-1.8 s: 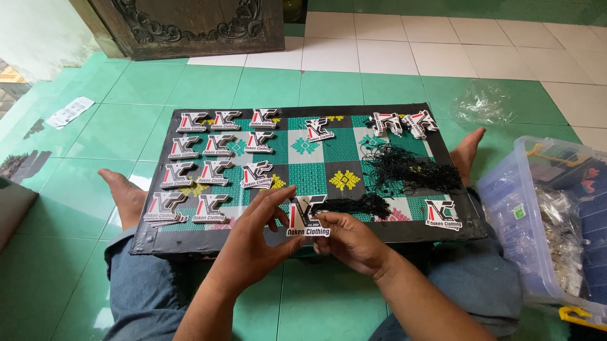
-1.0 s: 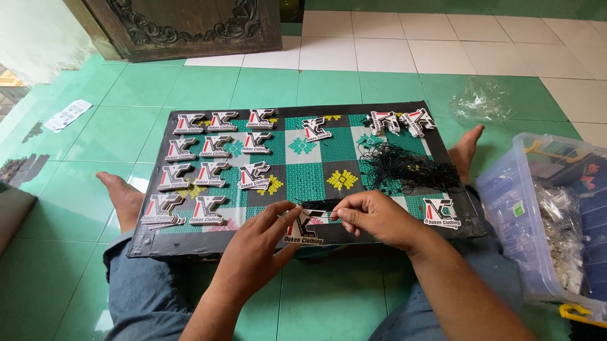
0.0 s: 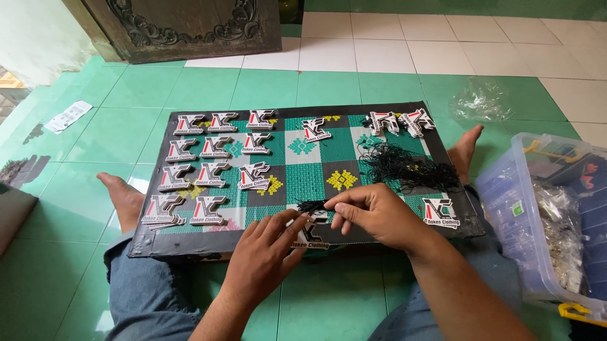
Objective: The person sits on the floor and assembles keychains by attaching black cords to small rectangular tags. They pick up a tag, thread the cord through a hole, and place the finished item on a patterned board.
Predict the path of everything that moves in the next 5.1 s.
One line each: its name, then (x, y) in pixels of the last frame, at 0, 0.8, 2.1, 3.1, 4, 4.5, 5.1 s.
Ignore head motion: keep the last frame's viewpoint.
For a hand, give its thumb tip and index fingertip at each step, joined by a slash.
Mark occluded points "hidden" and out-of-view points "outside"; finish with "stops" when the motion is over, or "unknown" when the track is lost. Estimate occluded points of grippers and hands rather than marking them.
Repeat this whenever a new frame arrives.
white Noken Clothing logo tag: (308, 232) (307, 226) (315, 240) (311, 236) (316, 231) (314, 230) (319, 170)
left hand: (303, 247)/(306, 216) (302, 245)/(287, 209) (311, 263)/(305, 216) (308, 257)/(297, 213) (307, 253)/(301, 210) (324, 248)/(314, 209) (311, 209)/(313, 204)
right hand: (334, 208)/(323, 210) (327, 217)/(318, 223) (315, 225)/(310, 224) (314, 241)/(311, 240) (324, 226)/(313, 202) (320, 214)/(316, 215) (321, 155)/(318, 156)

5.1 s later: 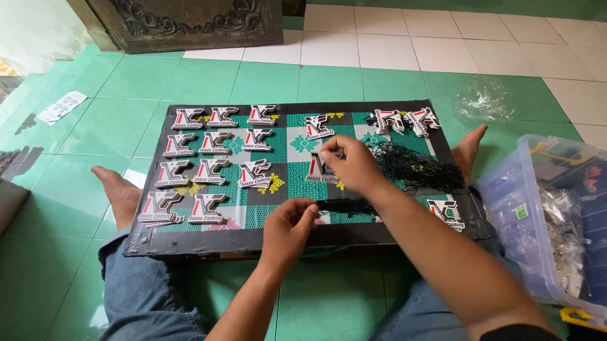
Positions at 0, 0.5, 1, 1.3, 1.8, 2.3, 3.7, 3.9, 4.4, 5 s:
white Noken Clothing logo tag: (322, 168) (317, 127) (314, 125) (312, 124) (317, 123) stops
white Noken Clothing logo tag: (255, 173) (255, 173) (255, 173) (255, 173) (255, 173) (255, 169) (272, 173) (283, 181) (286, 186) (287, 187)
left hand: (314, 208)/(316, 203) (286, 194)/(286, 189) (289, 197)/(288, 195) (288, 195)/(286, 189) (260, 182)/(253, 157) (255, 181)/(250, 157) (270, 184)/(272, 183) (285, 191)/(288, 183) stops
right hand: (324, 153)/(321, 153) (314, 116)/(313, 114) (314, 116)/(316, 118) (308, 121)/(307, 120) (317, 194)/(317, 196) (290, 215)/(292, 211) (291, 180)/(289, 174) (292, 183)/(293, 177) (294, 188)/(296, 181) (295, 189)/(297, 182)

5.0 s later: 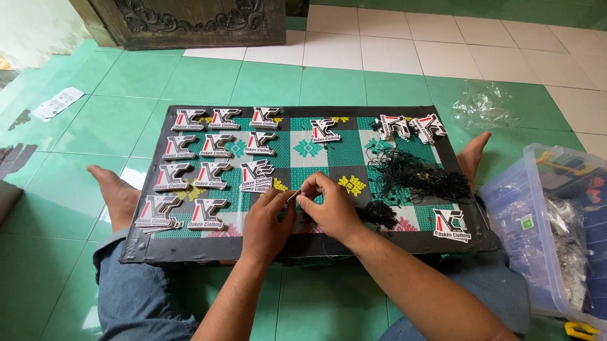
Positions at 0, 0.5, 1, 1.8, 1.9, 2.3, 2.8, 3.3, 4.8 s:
white Noken Clothing logo tag: (292, 196) (299, 200) (297, 205) (283, 189) (283, 189) (285, 189) (290, 194) (289, 191) (304, 204)
thin black cord: (298, 196) hidden hidden (315, 197) (313, 198) (306, 196) (296, 196) (302, 191) hidden
left hand: (291, 203)/(297, 194) (295, 209)/(302, 198) (297, 209)/(302, 204) (280, 200)/(283, 193) (280, 200)/(284, 193) (283, 200)/(286, 192) (291, 203)/(295, 192) (286, 200)/(290, 191) (295, 208)/(304, 200)
right hand: (300, 198)/(302, 191) (306, 200)/(300, 192) (305, 204)/(304, 203) (316, 196)/(313, 196) (314, 199)/(311, 198) (302, 199)/(301, 193) (288, 203)/(296, 198) (303, 194)/(303, 196) (310, 191)/(300, 195)

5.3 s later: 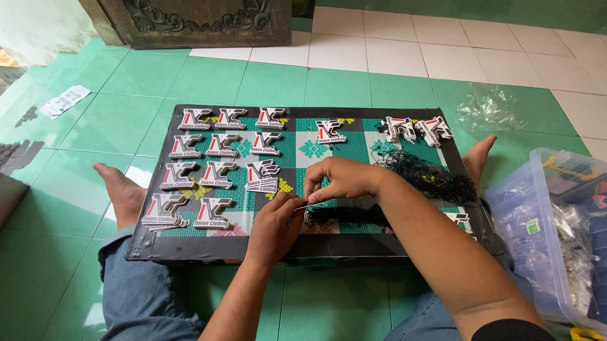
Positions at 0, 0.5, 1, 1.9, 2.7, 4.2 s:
white Noken Clothing logo tag: (303, 207) (300, 205) (301, 201) (294, 189) (296, 191) (284, 194)
thin black cord: hidden (309, 187) (308, 198) (298, 196) (306, 192) (297, 212)
left hand: (301, 209)/(308, 203) (300, 207)/(306, 201) (299, 206)/(305, 200) (292, 200)/(293, 197) (292, 202)/(294, 195) (281, 200)/(281, 200)
right hand: (306, 203)/(308, 201) (311, 179)/(305, 184) (308, 196)/(312, 195) (300, 198)/(299, 195) (309, 198)/(304, 186) (290, 210)/(284, 208)

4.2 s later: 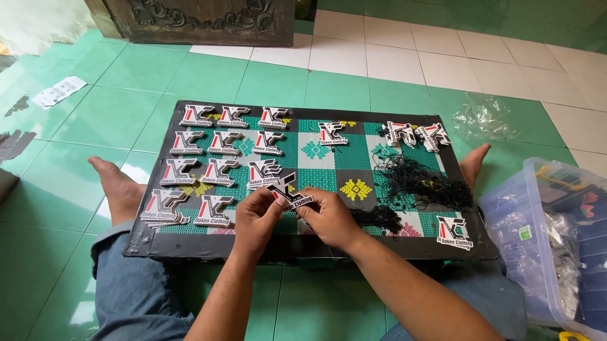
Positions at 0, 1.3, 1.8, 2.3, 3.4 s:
white Noken Clothing logo tag: (290, 192) (334, 130) stops
left hand: (285, 199)/(284, 199) (287, 197)/(289, 187) stops
right hand: (294, 209)/(287, 208) (339, 139)/(340, 139) (334, 136)/(349, 143) (327, 177)/(329, 183) (316, 228)/(317, 223)

